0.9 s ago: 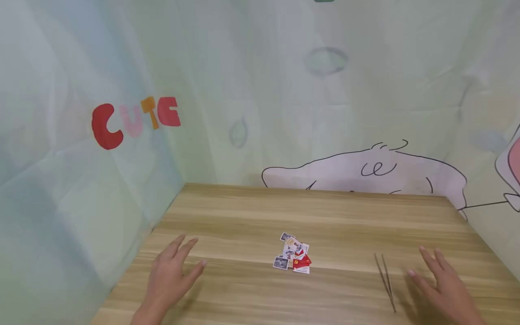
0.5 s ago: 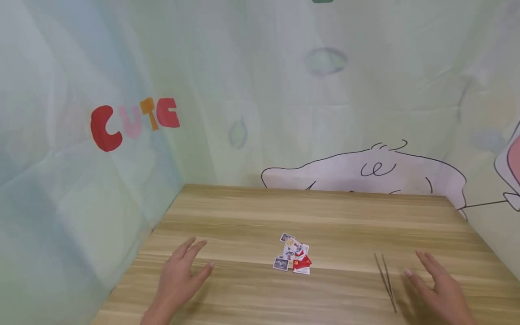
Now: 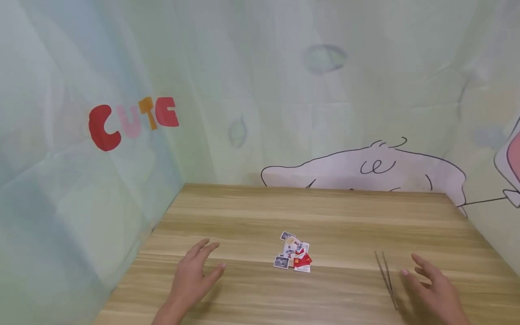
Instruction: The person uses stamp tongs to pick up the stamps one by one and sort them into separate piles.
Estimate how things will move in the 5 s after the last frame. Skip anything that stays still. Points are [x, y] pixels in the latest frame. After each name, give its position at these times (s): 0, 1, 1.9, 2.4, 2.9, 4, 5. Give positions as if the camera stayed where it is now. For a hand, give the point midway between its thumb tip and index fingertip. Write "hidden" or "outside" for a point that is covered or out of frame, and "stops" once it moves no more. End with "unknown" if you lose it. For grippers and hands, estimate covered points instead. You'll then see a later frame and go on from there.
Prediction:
left hand: [214, 253] [233, 253] [252, 253] [260, 256] [266, 254] [283, 255] [282, 261]
right hand: [396, 261] [378, 271] [372, 272] [370, 275] [371, 277] stops

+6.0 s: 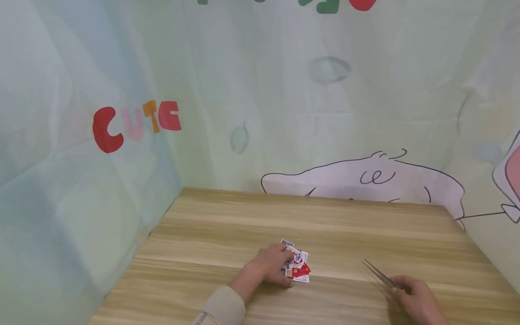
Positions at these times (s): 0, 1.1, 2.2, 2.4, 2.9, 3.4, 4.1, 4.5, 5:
metal stamp tongs: [385, 279] [378, 272] [358, 260] [351, 258] [336, 255] [327, 254] [321, 254] stops
right hand: [378, 282] [372, 274] [348, 258] [342, 257] [328, 254] [320, 253] [313, 254] stops

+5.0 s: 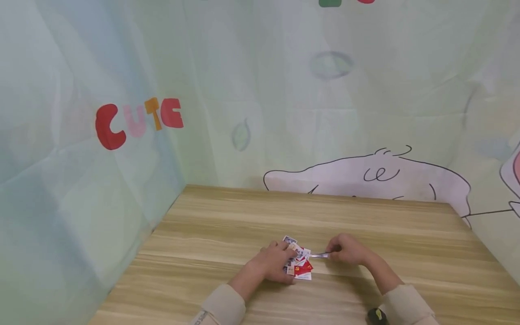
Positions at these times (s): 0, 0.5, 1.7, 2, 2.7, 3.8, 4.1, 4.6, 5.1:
metal stamp tongs: [325, 255] [322, 253] [319, 251] [318, 249] [328, 247] [339, 239] [340, 236] [339, 229] [339, 227]
cream illustrated stamp: [298, 252] [298, 252] [296, 250] [296, 249] [304, 246] [317, 232] [318, 229] [320, 220] [320, 220]
left hand: [287, 265] [287, 264] [287, 267] [287, 268] [285, 268] [283, 259] [283, 261] [282, 260] [279, 256]
right hand: [317, 254] [315, 254] [312, 250] [311, 248] [320, 248] [332, 240] [332, 238] [332, 231] [333, 230]

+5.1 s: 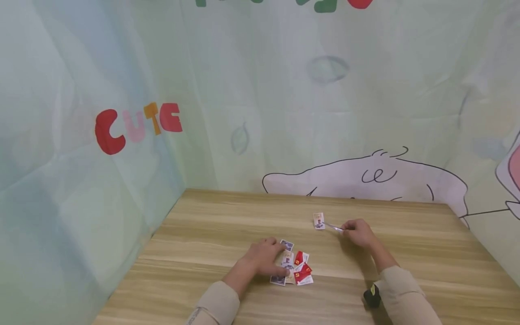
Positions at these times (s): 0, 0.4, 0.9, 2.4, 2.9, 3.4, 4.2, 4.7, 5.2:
metal stamp tongs: [338, 228] [338, 229] [339, 229] [327, 239] [320, 244] [314, 246] stops
right hand: [331, 232] [331, 231] [333, 232] [320, 240] [312, 244] [307, 247] stops

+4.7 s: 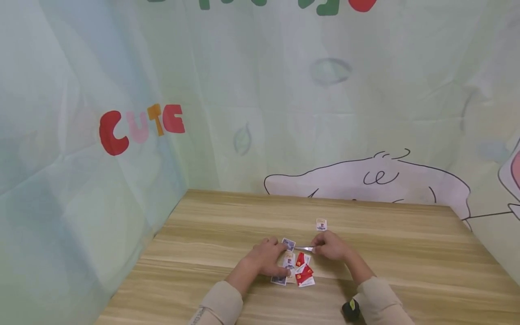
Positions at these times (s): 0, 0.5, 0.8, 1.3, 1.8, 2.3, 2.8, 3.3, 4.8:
metal stamp tongs: [310, 248] [313, 248] [316, 249] [327, 251] [339, 255] [351, 255] [363, 256] [370, 253] [374, 241]
dark blue stamp: [288, 244] [290, 243] [293, 243] [305, 243] [316, 246] [328, 245] [340, 243] [350, 238] [358, 228]
left hand: [279, 258] [280, 260] [282, 263] [283, 269] [281, 277] stops
right hand: [303, 248] [306, 247] [309, 250] [321, 252] [331, 255] [343, 255] [355, 254] [364, 253] [370, 243]

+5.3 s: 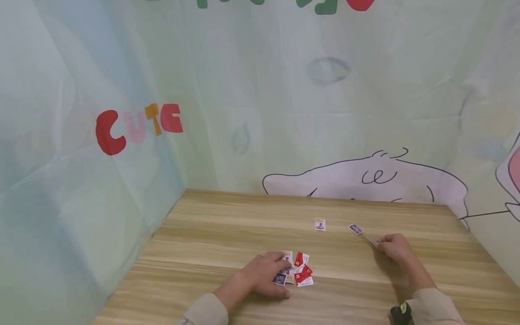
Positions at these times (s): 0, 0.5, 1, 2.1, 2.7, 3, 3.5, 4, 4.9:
metal stamp tongs: [372, 243] [369, 240] [371, 242] [364, 241] [357, 242] [349, 242] [340, 242] [332, 244] [318, 248]
right hand: [367, 243] [364, 241] [366, 243] [360, 244] [352, 244] [344, 244] [335, 245] [327, 247] [313, 249]

